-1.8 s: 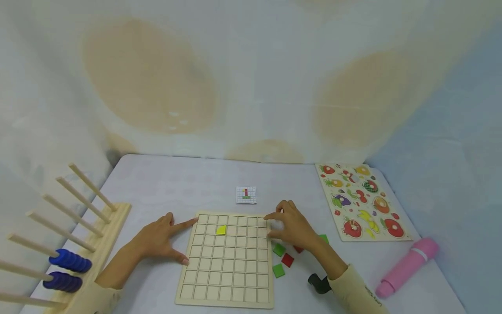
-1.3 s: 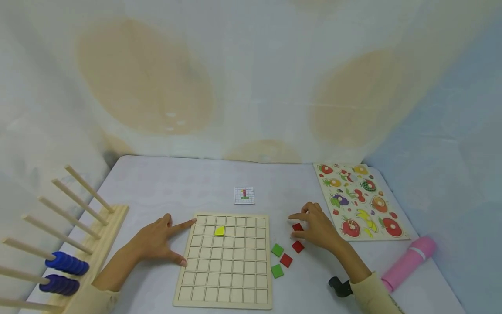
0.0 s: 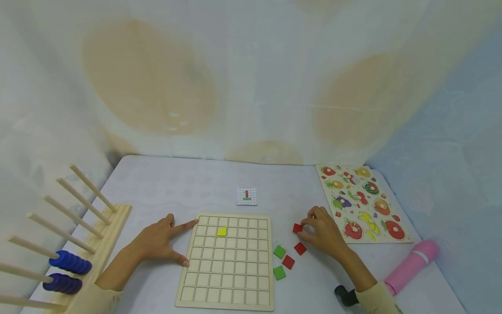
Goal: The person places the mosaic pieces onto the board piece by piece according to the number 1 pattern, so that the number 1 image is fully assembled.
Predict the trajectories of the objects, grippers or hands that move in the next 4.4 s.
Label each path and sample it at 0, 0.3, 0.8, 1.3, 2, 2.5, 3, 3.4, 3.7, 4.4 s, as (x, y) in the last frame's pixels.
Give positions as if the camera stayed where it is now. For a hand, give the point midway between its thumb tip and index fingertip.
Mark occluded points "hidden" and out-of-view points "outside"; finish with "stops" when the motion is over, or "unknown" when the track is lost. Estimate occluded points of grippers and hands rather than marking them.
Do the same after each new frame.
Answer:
red mosaic tile: (298, 229) (290, 227) (274, 229) (252, 229) (236, 231) (233, 232) stops
right hand: (300, 230) (294, 228) (277, 230) (255, 230) (239, 231) (236, 233) (237, 231) (269, 236) (287, 243) (300, 249)

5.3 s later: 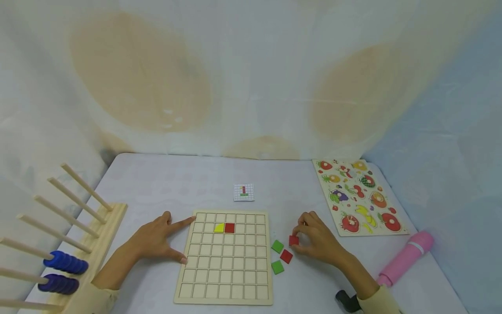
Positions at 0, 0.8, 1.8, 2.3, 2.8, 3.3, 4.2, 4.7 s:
red mosaic tile: (294, 241) (269, 237) (232, 238) stops
right hand: (293, 242) (268, 239) (232, 239) (230, 238) (232, 239) (270, 244) (287, 257) (290, 259)

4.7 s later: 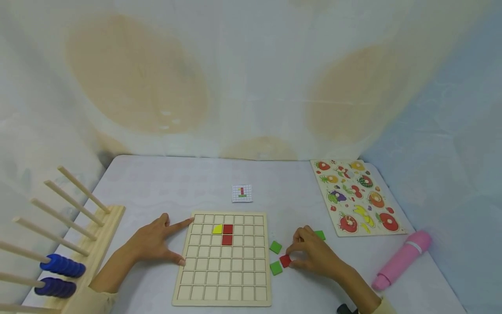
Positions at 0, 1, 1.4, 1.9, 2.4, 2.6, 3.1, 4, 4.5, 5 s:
red mosaic tile: (285, 261) (274, 254) (257, 254) (234, 253) (228, 251) stops
right hand: (288, 260) (277, 255) (260, 256) (238, 253) (232, 250) (230, 252) (232, 251) (318, 238) (323, 238) (317, 240)

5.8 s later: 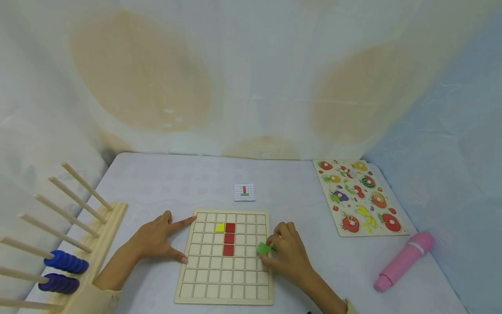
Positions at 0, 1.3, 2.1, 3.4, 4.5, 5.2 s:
green mosaic tile: (264, 249) (215, 263) stops
green mosaic tile: (278, 246) (278, 246) (278, 246) (277, 247) (245, 252) (229, 261)
right hand: (265, 251) (219, 264) (236, 249) (280, 246) (247, 253) (230, 262)

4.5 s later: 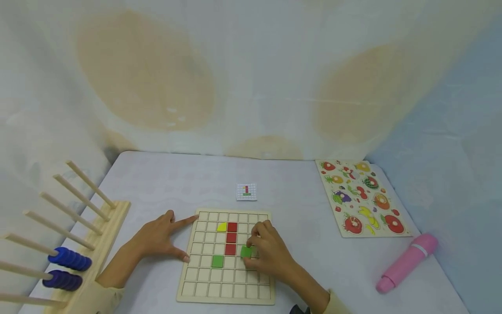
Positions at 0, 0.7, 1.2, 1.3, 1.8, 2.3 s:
green mosaic tile: (246, 252) (230, 261) stops
right hand: (248, 253) (232, 262) (239, 260) (248, 259) (279, 269) (281, 270)

